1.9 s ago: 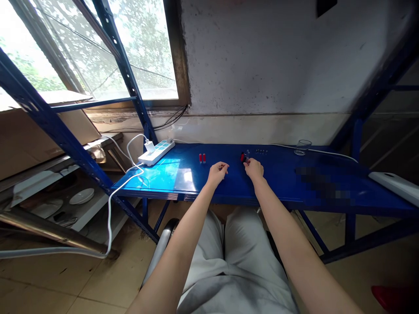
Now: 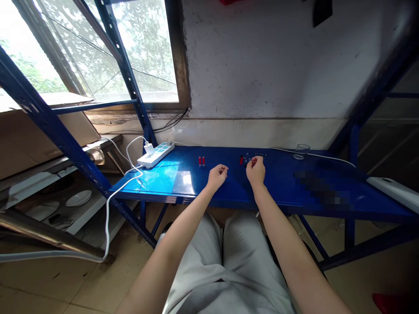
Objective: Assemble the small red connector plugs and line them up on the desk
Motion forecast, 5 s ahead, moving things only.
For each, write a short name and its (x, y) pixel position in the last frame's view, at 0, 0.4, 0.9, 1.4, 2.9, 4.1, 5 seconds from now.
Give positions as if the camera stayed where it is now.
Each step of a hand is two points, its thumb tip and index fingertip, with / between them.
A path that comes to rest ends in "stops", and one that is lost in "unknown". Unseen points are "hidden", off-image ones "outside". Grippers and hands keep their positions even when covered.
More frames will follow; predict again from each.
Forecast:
red connector plug: (204, 161) (204, 161) hidden hidden (223, 165) (216, 162) (223, 167)
small red screwdriver: (253, 162) (246, 163) (244, 164) (243, 165) (237, 168) (238, 168) hidden
metal connector insert: hidden hidden hidden hidden hidden (229, 161) (248, 167)
left hand: (226, 169)/(229, 170) (204, 163)/(202, 153) (207, 166)/(202, 153) (213, 160)/(213, 161) (221, 161)/(222, 167) (218, 161)/(218, 164) (227, 167)/(225, 168)
right hand: (252, 162)/(252, 160) (243, 163)/(242, 161) (241, 165)/(240, 163) (240, 165)/(240, 164) (230, 166)/(231, 168) (232, 166)/(231, 166) (248, 171)/(248, 171)

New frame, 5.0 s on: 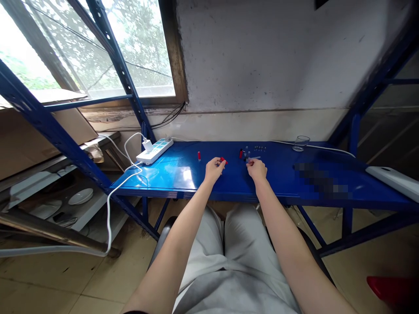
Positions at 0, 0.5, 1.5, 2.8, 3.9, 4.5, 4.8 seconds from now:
red connector plug: (223, 160) (223, 160) (242, 159) stops
red connector plug: (199, 156) (199, 156) (199, 156) hidden (211, 159) stops
left hand: (227, 161)/(225, 162) (227, 161)/(225, 162) (245, 161)/(243, 163) (204, 150)/(200, 150) (206, 154)/(211, 159) stops
right hand: (247, 164)/(247, 164) (248, 163)/(248, 166) (252, 164)/(253, 161) (254, 155)/(250, 152) (216, 160)/(217, 161) (220, 160)/(219, 165) (220, 161)/(218, 162)

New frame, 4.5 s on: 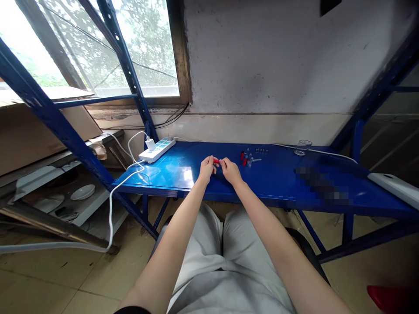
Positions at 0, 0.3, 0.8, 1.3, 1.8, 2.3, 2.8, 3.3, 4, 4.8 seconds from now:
small red screwdriver: hidden hidden hidden (227, 164) (228, 166) (228, 166) (235, 162) (229, 167) stops
left hand: (213, 155)/(217, 161) (210, 154)/(215, 160) (214, 154)/(216, 159) (214, 155)/(213, 157) (219, 167)/(218, 169) (216, 166)/(216, 160) (206, 164)/(210, 159) (220, 165)/(222, 161) (211, 160)/(211, 159) (216, 160)/(216, 158)
right hand: (221, 162)/(221, 166) (221, 162)/(219, 163) (221, 162)/(217, 161) (224, 162)/(223, 162) (224, 165)/(223, 167) (224, 166)/(225, 164) (237, 161)/(231, 160) (226, 168)/(226, 167) stops

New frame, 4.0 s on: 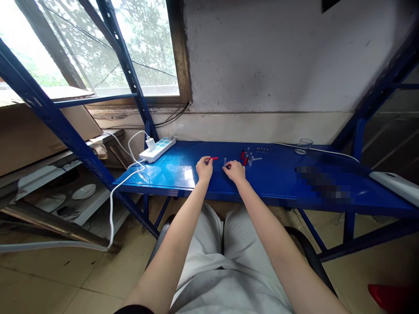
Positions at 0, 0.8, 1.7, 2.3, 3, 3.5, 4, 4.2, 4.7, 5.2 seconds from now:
red connector plug: (215, 159) (221, 159) (222, 162) (222, 163) (217, 160) (215, 160) (215, 160) (213, 158) (205, 156) (204, 156)
small red screwdriver: (228, 167) (228, 167) (227, 167) (227, 166) hidden hidden (291, 154) (286, 149) (266, 156) (267, 157)
left hand: (211, 159)/(211, 158) (216, 159)/(217, 157) (221, 160)/(224, 156) (220, 161)/(222, 160) (221, 162)/(221, 165) (219, 162)/(219, 164) (219, 161)/(219, 163) (217, 160)/(217, 163) (207, 159)/(205, 161) (205, 160)/(203, 162)
right hand: (224, 167)/(226, 167) (225, 166)/(226, 169) (224, 167)/(225, 169) (223, 166)/(224, 168) (224, 164)/(222, 161) (293, 166)/(302, 157) (288, 155)/(287, 149) (285, 150)/(283, 144) (265, 156)/(262, 154) (266, 157)/(263, 156)

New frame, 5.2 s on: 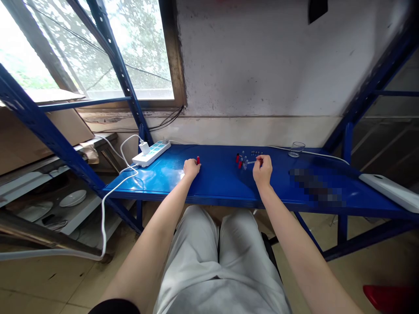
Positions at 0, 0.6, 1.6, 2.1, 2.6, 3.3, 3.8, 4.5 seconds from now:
red connector plug: (240, 165) (240, 165) (229, 165) (222, 162) (222, 163) (223, 163) (225, 164) (227, 166)
small red screwdriver: (261, 160) (254, 167) (248, 169) (248, 168) (242, 165) (232, 169) stops
metal connector insert: (245, 167) (245, 167) hidden hidden (238, 160) (229, 165) (229, 167) hidden
left hand: (200, 164)/(198, 166) (225, 166)/(229, 159) (227, 163)/(227, 164) (218, 164)/(218, 164) (218, 165)/(219, 165) (217, 165)/(218, 164) (219, 164)/(222, 162) (224, 168)/(227, 164)
right hand: (260, 161)/(257, 160) (253, 168)/(251, 169) (243, 169)/(247, 170) (243, 168)/(246, 170) (239, 164)/(240, 165) (231, 169)/(232, 171) stops

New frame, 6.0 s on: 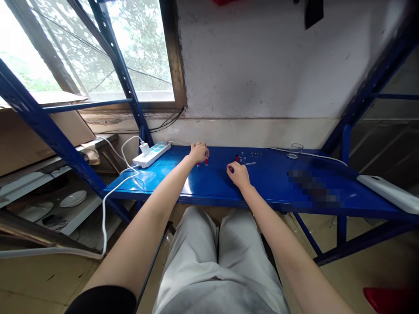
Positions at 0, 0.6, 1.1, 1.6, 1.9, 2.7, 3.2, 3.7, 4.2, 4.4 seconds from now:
small red screwdriver: (232, 169) (232, 169) (232, 169) (232, 169) (246, 162) (247, 164) (247, 166) (253, 164) (259, 163) (261, 163)
left hand: (205, 158)/(208, 158) (202, 159)/(203, 159) (201, 158)/(203, 158) (202, 159)/(204, 156) (218, 150)/(221, 148) (235, 171)/(238, 170) (235, 171)/(238, 170) (235, 169)/(239, 167) (246, 167)/(244, 163) (246, 166)/(243, 164)
right hand: (229, 167)/(227, 168) (229, 167)/(227, 169) (230, 168)/(227, 169) (229, 168)/(227, 169) (244, 160)/(241, 159) (251, 166)/(249, 163) (241, 166)/(245, 167) (244, 166)/(246, 168) (254, 160)/(255, 163) (255, 159)/(256, 163)

